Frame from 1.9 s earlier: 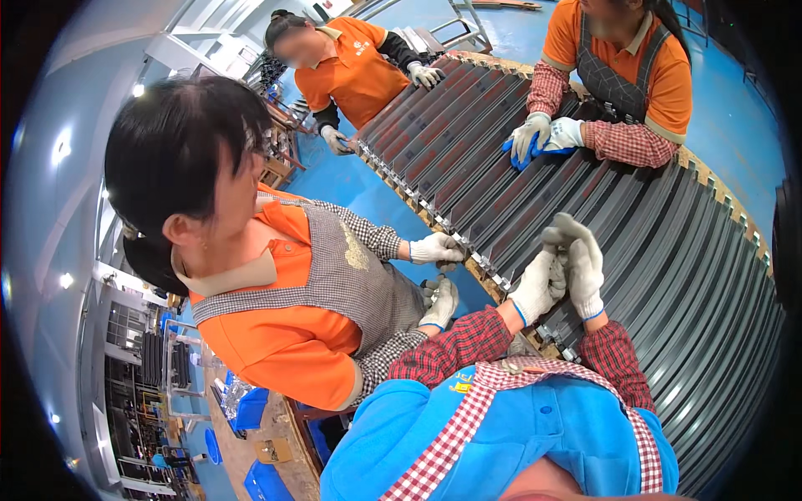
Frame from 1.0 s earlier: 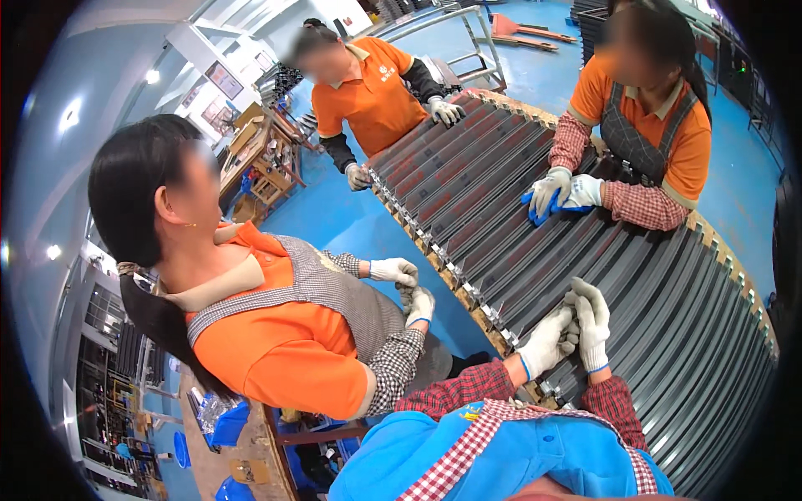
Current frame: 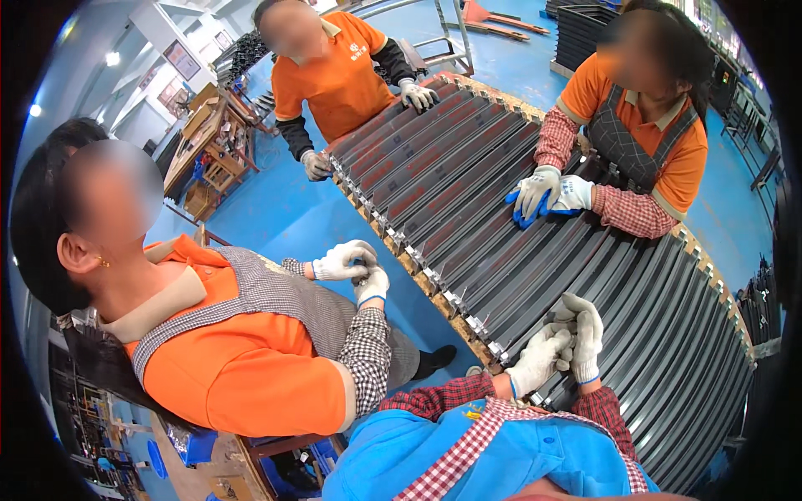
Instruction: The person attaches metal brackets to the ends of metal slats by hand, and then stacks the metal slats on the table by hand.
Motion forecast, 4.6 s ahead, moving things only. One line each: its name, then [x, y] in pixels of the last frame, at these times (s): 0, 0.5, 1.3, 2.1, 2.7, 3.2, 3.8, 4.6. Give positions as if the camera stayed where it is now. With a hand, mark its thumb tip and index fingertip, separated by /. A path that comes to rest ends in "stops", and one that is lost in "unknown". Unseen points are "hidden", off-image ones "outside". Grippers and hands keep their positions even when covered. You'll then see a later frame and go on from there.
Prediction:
left hand: [564, 332]/[566, 329] [561, 327]/[564, 327] [566, 327]/[572, 322] [566, 321]/[573, 318] [563, 320]/[571, 321] [563, 318]/[571, 323] [559, 315]/[569, 324] [563, 320]/[572, 323]

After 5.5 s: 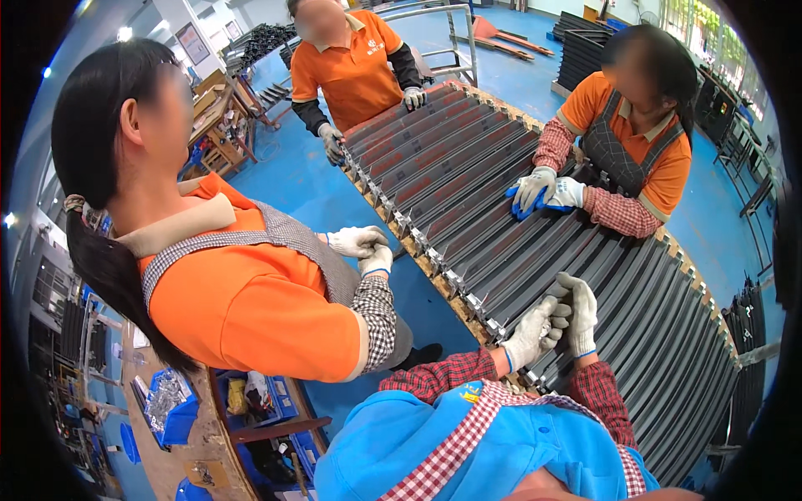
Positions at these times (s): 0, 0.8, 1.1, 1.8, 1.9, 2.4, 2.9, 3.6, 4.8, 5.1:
left hand: [553, 301]/[562, 310] [558, 309]/[566, 310] [565, 316]/[570, 323] [562, 325]/[564, 334] [562, 326]/[564, 335] [567, 327]/[567, 331] [547, 354]/[547, 347] [551, 350]/[547, 345] stops
right hand: [578, 287]/[562, 283] [573, 300]/[573, 284] [541, 269]/[540, 261] [520, 259]/[522, 259] stops

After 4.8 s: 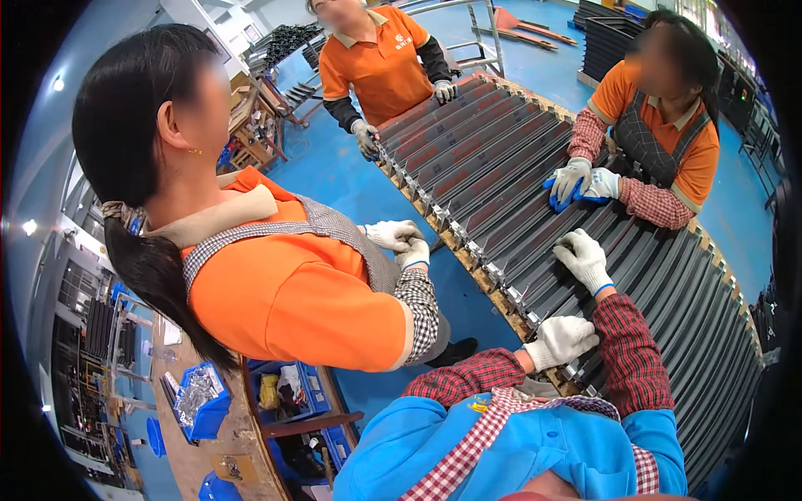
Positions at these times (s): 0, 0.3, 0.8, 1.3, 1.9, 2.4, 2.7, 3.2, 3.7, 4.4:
left hand: [594, 337]/[583, 336] [595, 343]/[586, 338] [586, 331]/[579, 326] [582, 323]/[579, 317] [568, 330]/[573, 324] [572, 321]/[576, 314] [572, 318]/[575, 315] stops
right hand: [560, 251]/[563, 249] [561, 252]/[564, 248] [562, 251]/[564, 248] [562, 251]/[562, 248] [554, 257]/[558, 255] [555, 272]/[555, 259] stops

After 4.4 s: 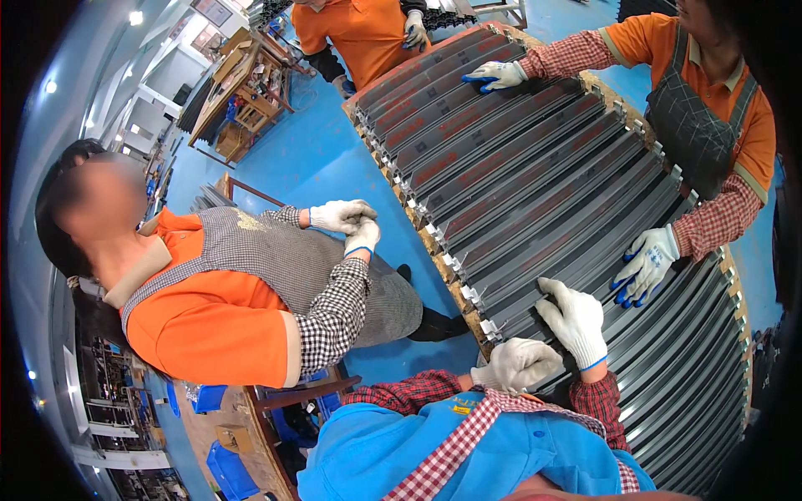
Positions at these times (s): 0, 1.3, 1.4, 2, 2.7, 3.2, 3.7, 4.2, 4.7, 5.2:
right hand: [545, 307]/[549, 284] [544, 306]/[549, 283] [544, 306]/[549, 283] [543, 305]/[549, 283] [550, 294]/[552, 280] [553, 288]/[556, 277] [555, 288]/[558, 276] [553, 287]/[558, 276] stops

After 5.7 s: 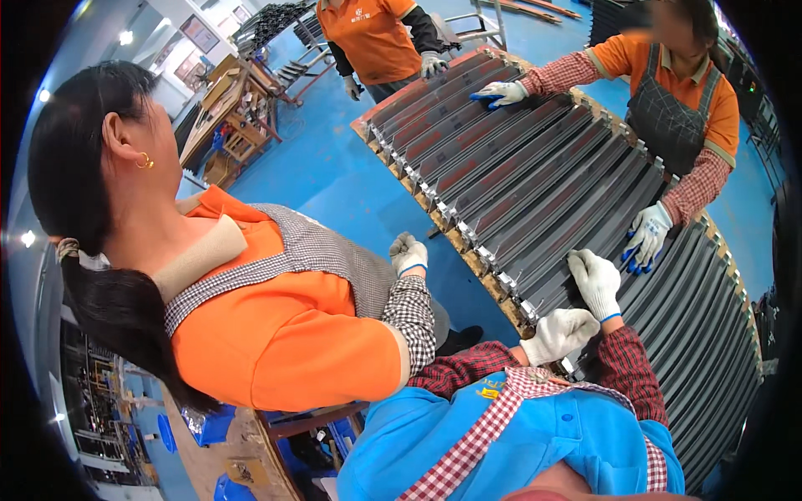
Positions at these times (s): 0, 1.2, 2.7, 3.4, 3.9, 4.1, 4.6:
left hand: [596, 326]/[592, 326] [593, 326]/[591, 327] [539, 315]/[539, 313] [583, 322]/[585, 326] [572, 297]/[576, 303] [543, 257]/[548, 252] [579, 251]/[583, 232]
right hand: [576, 260]/[578, 259] [590, 248]/[584, 240] [553, 300]/[542, 282] [565, 282]/[558, 273] [573, 273]/[563, 265] [578, 269]/[571, 258] [575, 268]/[569, 266]

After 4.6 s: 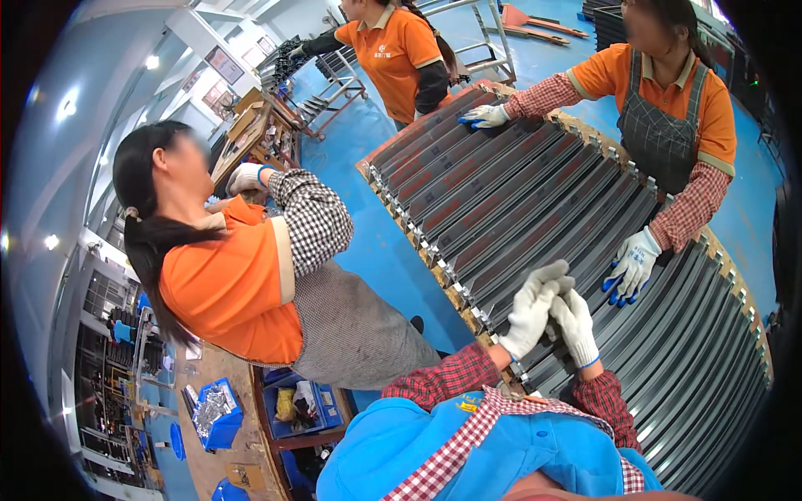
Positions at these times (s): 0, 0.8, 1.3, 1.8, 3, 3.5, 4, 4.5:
left hand: [552, 285]/[558, 266] [564, 291]/[562, 274] [560, 293]/[563, 286] [557, 292]/[567, 285] [559, 296]/[564, 282] [553, 291]/[558, 278] [564, 301]/[570, 287] [562, 299]/[567, 285]
right hand: [551, 302]/[546, 300] [575, 286]/[566, 287] [564, 292]/[559, 295] [569, 292]/[563, 294] [565, 298]/[562, 295] [559, 296]/[558, 294] [570, 301]/[567, 300] [566, 300]/[564, 300]

